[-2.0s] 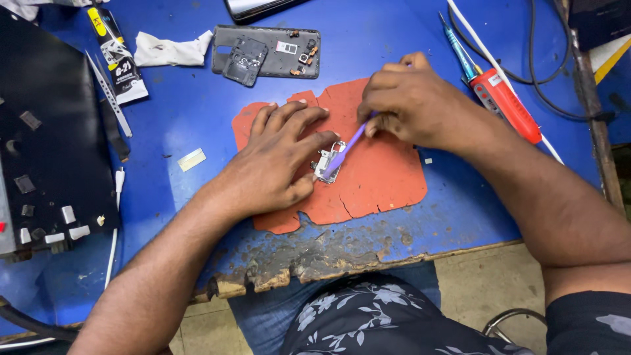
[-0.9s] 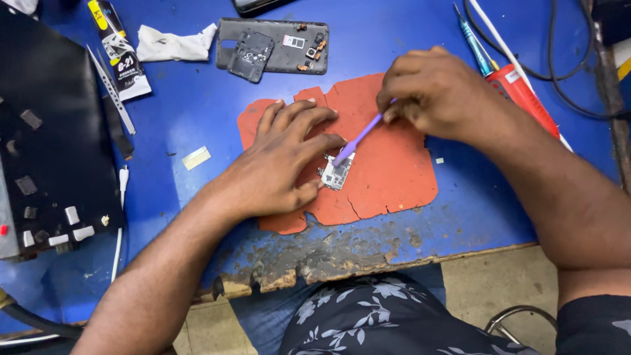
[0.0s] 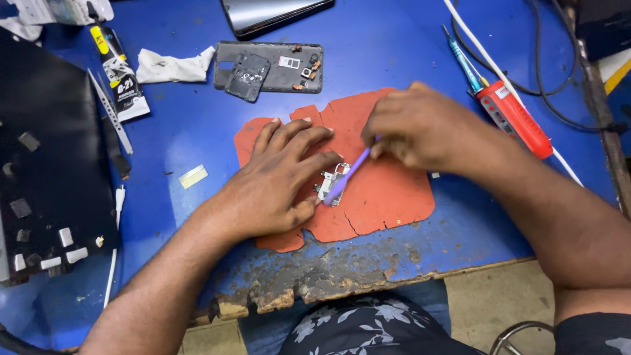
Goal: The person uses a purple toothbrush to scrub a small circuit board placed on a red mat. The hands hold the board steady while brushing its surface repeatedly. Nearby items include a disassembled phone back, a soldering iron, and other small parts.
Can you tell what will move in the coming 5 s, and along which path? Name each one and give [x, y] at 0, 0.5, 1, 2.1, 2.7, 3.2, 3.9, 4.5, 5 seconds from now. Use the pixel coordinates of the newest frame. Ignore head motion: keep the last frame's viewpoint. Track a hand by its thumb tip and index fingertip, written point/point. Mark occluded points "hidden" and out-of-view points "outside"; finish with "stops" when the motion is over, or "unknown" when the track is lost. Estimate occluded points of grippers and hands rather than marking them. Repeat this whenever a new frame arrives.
right hand: [383, 150]/[373, 142] [378, 137]/[373, 134] [389, 150]/[373, 143] [386, 147]/[371, 141] [382, 144]/[371, 141] [377, 145]/[373, 135] [381, 146]/[375, 137] [380, 142]/[374, 136] [387, 156]/[369, 148]

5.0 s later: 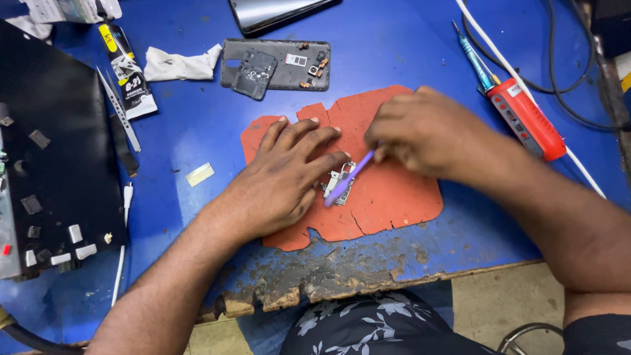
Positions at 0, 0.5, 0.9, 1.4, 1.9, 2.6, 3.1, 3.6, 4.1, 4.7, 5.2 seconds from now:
purple toothbrush: [360, 166] [360, 160] [356, 171] [361, 154] [365, 157] [367, 150] [360, 170] [362, 157] [364, 161] [360, 168] [360, 165]
right hand: [396, 153]/[378, 144] [388, 146]/[377, 140] [391, 153]/[378, 142] [388, 142]/[380, 135] [386, 146]/[377, 139] [390, 140]/[383, 133] [400, 154]/[379, 148] [387, 148]/[379, 140] [385, 152]/[377, 143] [395, 156]/[378, 149] [397, 152]/[378, 143]

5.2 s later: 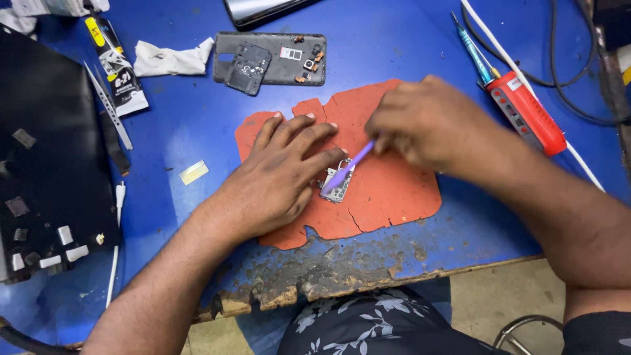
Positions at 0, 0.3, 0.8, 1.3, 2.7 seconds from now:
right hand: [397, 144]/[377, 134] [387, 140]/[379, 130] [387, 139]/[381, 131] [395, 144]/[380, 136] [389, 133]/[383, 126]

